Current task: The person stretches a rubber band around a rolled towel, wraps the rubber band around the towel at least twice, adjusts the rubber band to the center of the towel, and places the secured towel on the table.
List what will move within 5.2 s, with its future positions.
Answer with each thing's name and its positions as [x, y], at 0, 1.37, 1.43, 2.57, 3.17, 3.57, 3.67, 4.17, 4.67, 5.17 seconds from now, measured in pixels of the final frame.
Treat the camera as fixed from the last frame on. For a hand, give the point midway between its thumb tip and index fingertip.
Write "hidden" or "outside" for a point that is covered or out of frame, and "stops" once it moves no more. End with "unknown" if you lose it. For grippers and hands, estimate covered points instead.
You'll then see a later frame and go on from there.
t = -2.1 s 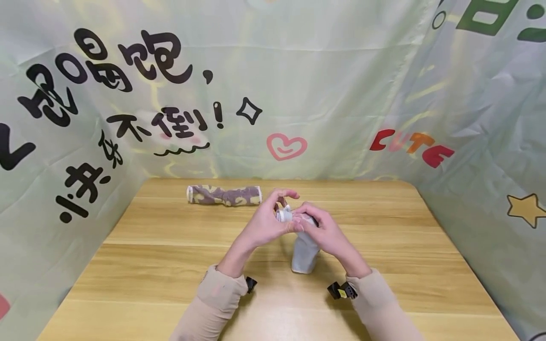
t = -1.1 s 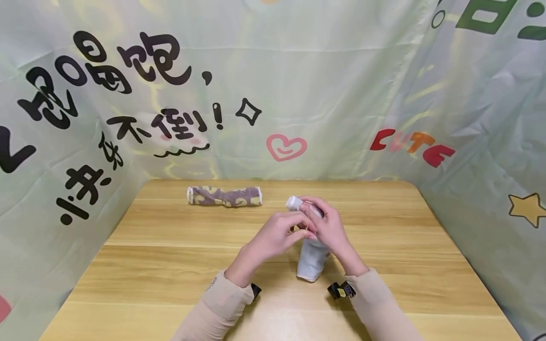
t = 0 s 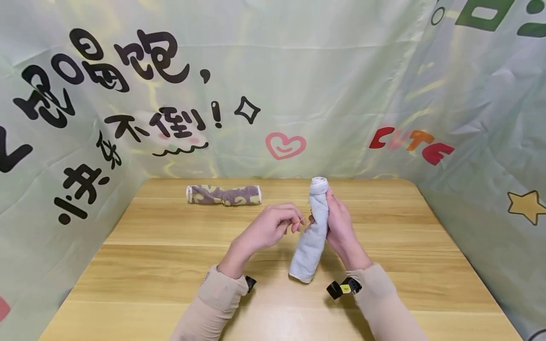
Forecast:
light blue rolled towel with pink flowers: [315, 232] [307, 261] [308, 267] [315, 239] [314, 235] [310, 239] [312, 238] [312, 234] [317, 231] [321, 227]
thin yellow rubber band: [305, 224] [298, 219] [301, 225] [308, 212] [298, 211] [298, 211] [300, 209] [294, 207] [285, 209] [285, 217]
left hand: [298, 227] [312, 210] [311, 211] [323, 235] [298, 205] [305, 209] [306, 207] [297, 202] [296, 211] [296, 222]
right hand: [328, 192] [338, 192] [334, 194] [326, 197] [327, 190] [320, 196] [323, 195] [322, 193] [310, 210] [303, 220]

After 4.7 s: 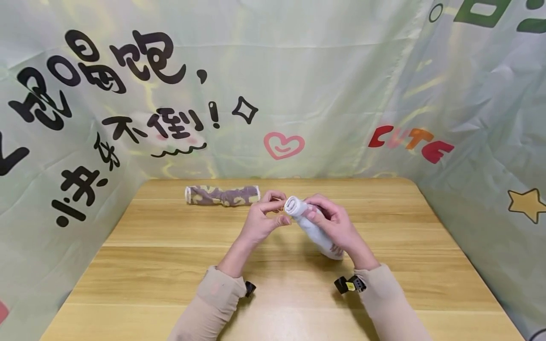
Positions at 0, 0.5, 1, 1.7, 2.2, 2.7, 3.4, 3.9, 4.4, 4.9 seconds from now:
light blue rolled towel with pink flowers: [316, 231] [319, 227] [318, 227] [304, 240] [300, 249] [298, 250] [300, 262] [299, 262] [290, 259] [286, 263]
thin yellow rubber band: [283, 209] [283, 217] [285, 217] [286, 211] [280, 215] [279, 219] [283, 225] [284, 224] [280, 219] [282, 225]
left hand: [294, 211] [294, 222] [293, 220] [284, 202] [284, 204] [283, 204] [288, 210] [290, 207] [282, 203] [286, 204]
right hand: [308, 210] [302, 221] [299, 221] [297, 212] [291, 216] [289, 216] [292, 228] [293, 222] [290, 217] [289, 228]

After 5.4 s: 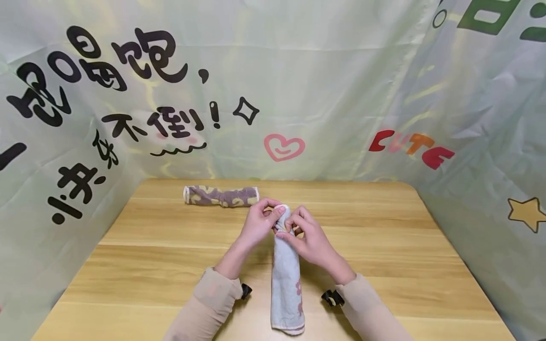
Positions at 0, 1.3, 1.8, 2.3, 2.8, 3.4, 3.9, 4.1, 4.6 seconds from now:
light blue rolled towel with pink flowers: [286, 268] [288, 261] [295, 265] [293, 266] [300, 266] [297, 265] [295, 269] [295, 268] [298, 263]
right hand: [288, 235] [286, 222] [288, 222] [288, 230] [290, 229] [287, 227] [284, 238] [285, 239] [291, 229]

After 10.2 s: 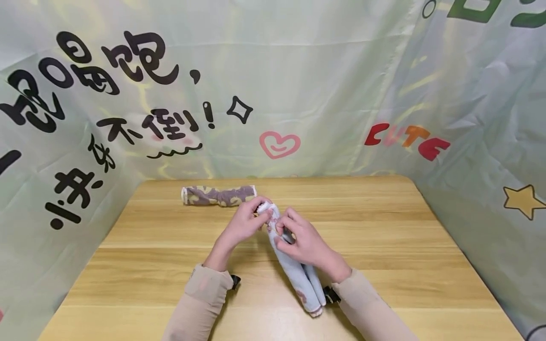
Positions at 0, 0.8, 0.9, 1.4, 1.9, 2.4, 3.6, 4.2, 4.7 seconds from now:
light blue rolled towel with pink flowers: [292, 260] [291, 255] [289, 254] [289, 251] [281, 249] [283, 246] [283, 247] [283, 250] [280, 244]
thin yellow rubber band: [276, 227] [276, 226] [274, 228] [278, 224] [273, 219] [271, 215] [273, 222] [277, 219] [272, 215]
left hand: [278, 210] [279, 205] [275, 204] [277, 204] [275, 204] [274, 203] [272, 200] [276, 201] [272, 199]
right hand: [284, 237] [282, 232] [281, 234] [286, 227] [284, 222] [282, 220] [279, 233] [285, 227] [280, 220]

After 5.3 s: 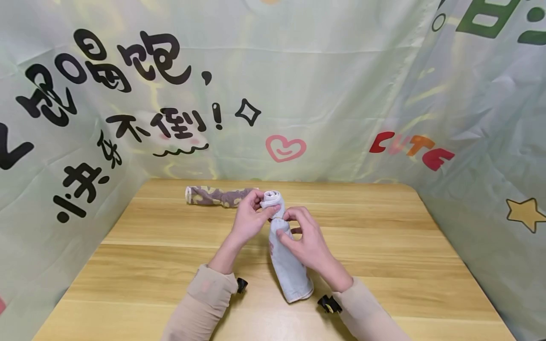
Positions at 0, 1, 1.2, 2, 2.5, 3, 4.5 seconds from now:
light blue rolled towel with pink flowers: [284, 248] [276, 248] [280, 245] [284, 238] [283, 236] [274, 244] [283, 242]

